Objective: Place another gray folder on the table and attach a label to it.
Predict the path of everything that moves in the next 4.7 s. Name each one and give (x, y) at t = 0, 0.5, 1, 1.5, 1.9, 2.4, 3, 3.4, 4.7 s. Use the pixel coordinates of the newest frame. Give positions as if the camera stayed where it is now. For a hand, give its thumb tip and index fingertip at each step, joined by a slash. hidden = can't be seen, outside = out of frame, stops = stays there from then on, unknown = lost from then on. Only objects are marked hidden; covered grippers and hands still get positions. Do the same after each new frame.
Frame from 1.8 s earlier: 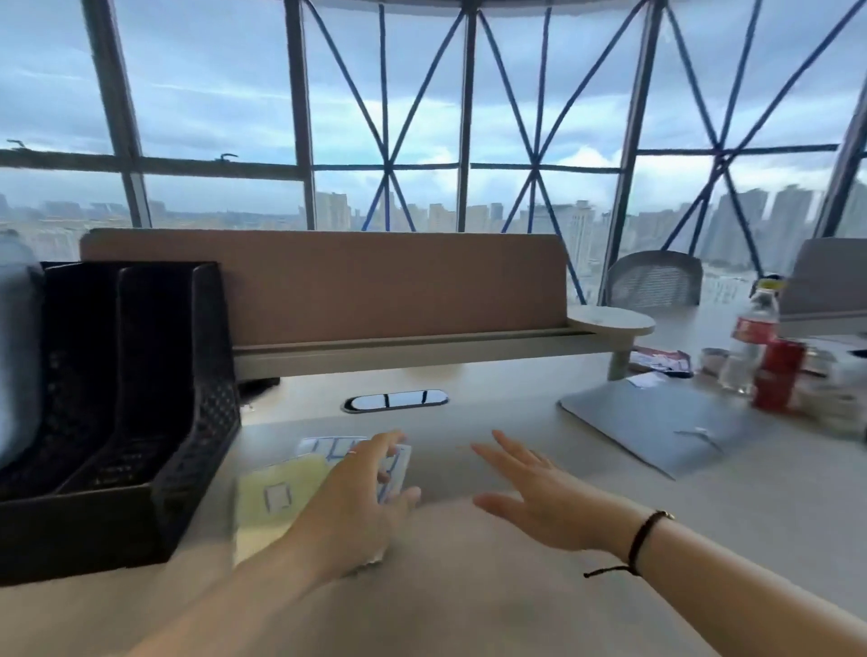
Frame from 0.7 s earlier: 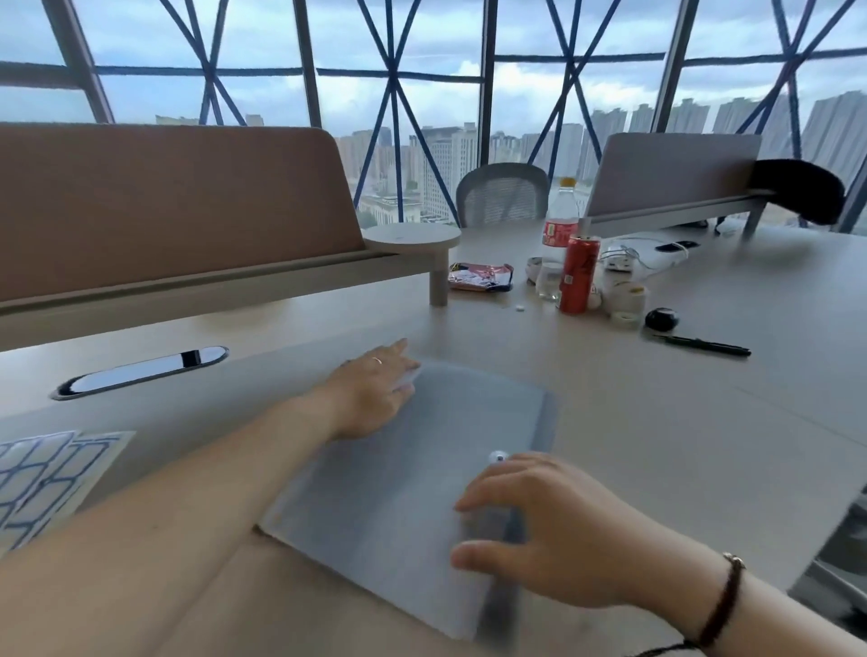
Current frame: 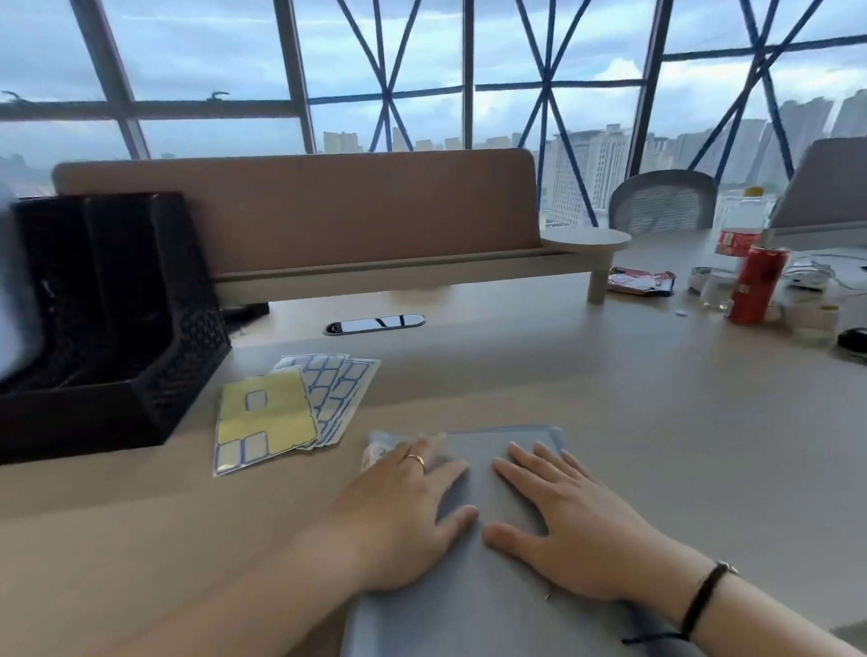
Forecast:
gray plastic folder: (474, 569) (245, 643) (256, 550) stops
yellow label backing sheet: (264, 417) (264, 417) (262, 417) (264, 419) (261, 416) (267, 410) (261, 405) (249, 405) (308, 397)
blue-bordered white label sticker: (256, 400) (256, 400) (252, 401) (256, 400) (258, 396) (268, 391) (260, 405) (265, 327) (368, 451)
left hand: (475, 502)/(464, 453) (248, 577)/(257, 491) (243, 409)/(230, 384) (241, 404)/(223, 363) (231, 408)/(191, 358) (229, 392)/(216, 342) (216, 376)/(197, 337) (193, 377)/(163, 341) (275, 465)/(309, 461)
right hand: (483, 523)/(492, 446) (232, 600)/(267, 495) (240, 433)/(255, 393) (242, 439)/(252, 399) (227, 441)/(239, 378) (244, 397)/(239, 366) (251, 391)/(249, 387) (257, 391)/(250, 332) (353, 434)/(362, 434)

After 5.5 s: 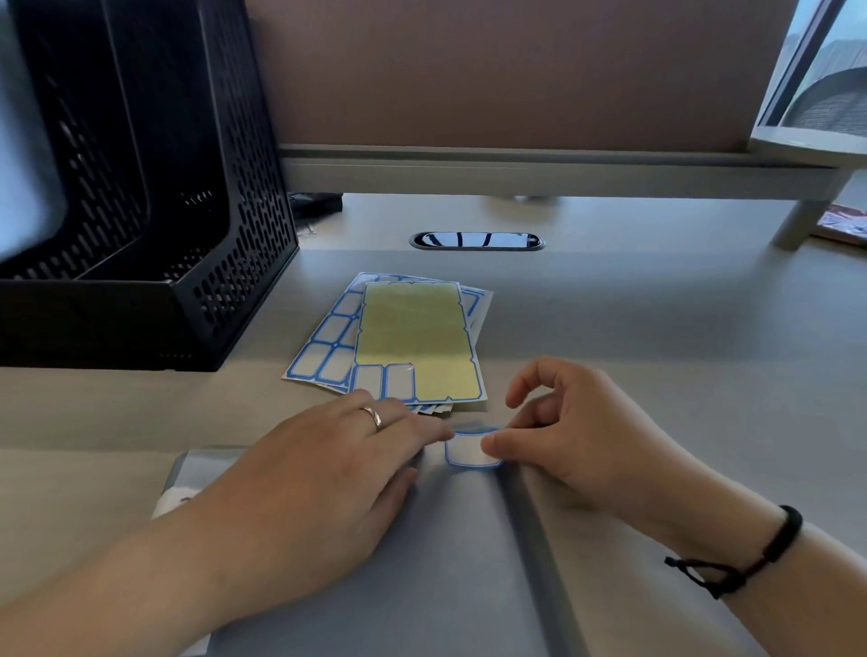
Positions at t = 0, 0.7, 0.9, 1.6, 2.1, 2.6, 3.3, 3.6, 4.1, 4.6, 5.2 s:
left hand: (413, 465)/(450, 433) (415, 466)/(450, 449) (416, 464)/(451, 449) (411, 477)/(452, 471) (415, 473)/(452, 469) (449, 505)/(481, 449) (439, 506)/(438, 479) (445, 506)/(447, 461) (447, 498)/(468, 427) (447, 509)/(466, 475) (463, 537)/(476, 425)
right hand: (477, 443)/(506, 410) (474, 444)/(508, 399) (475, 446)/(507, 401) (503, 440)/(495, 433) (517, 516)/(469, 455) (517, 510)/(471, 460) (501, 507)/(454, 430) (455, 505)/(442, 436) (473, 544)/(441, 460) (477, 533)/(438, 427) (481, 493)/(463, 437)

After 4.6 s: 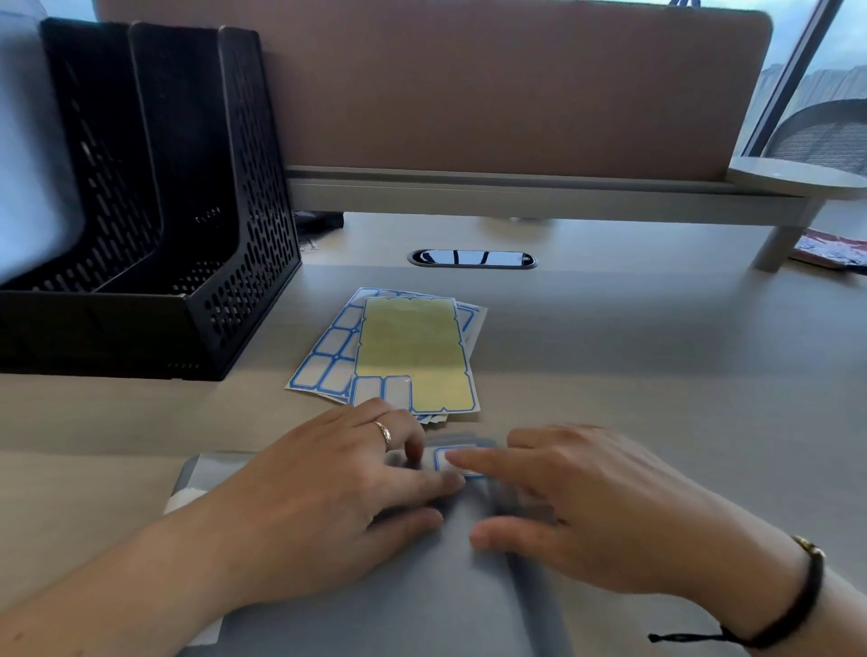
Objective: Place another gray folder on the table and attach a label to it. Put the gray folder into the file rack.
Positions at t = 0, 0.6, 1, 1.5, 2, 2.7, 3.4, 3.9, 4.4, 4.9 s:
gray plastic folder: (359, 593) (359, 593) (359, 593) (359, 593) (359, 593) outside outside outside hidden outside
blue-bordered white label sticker: (462, 462) (462, 462) (462, 462) (462, 462) (462, 462) (457, 504) (413, 611) outside hidden hidden
left hand: (441, 512)/(460, 482) (456, 538)/(469, 434) (455, 546)/(439, 480) (453, 539)/(410, 498) (460, 542)/(468, 437) (265, 568)/(238, 478) outside outside unknown
right hand: (469, 533)/(433, 435) (473, 496)/(457, 445) (466, 528)/(444, 464) (465, 532)/(434, 465) (486, 489)/(458, 444) outside/(377, 629) outside/(289, 648) unknown

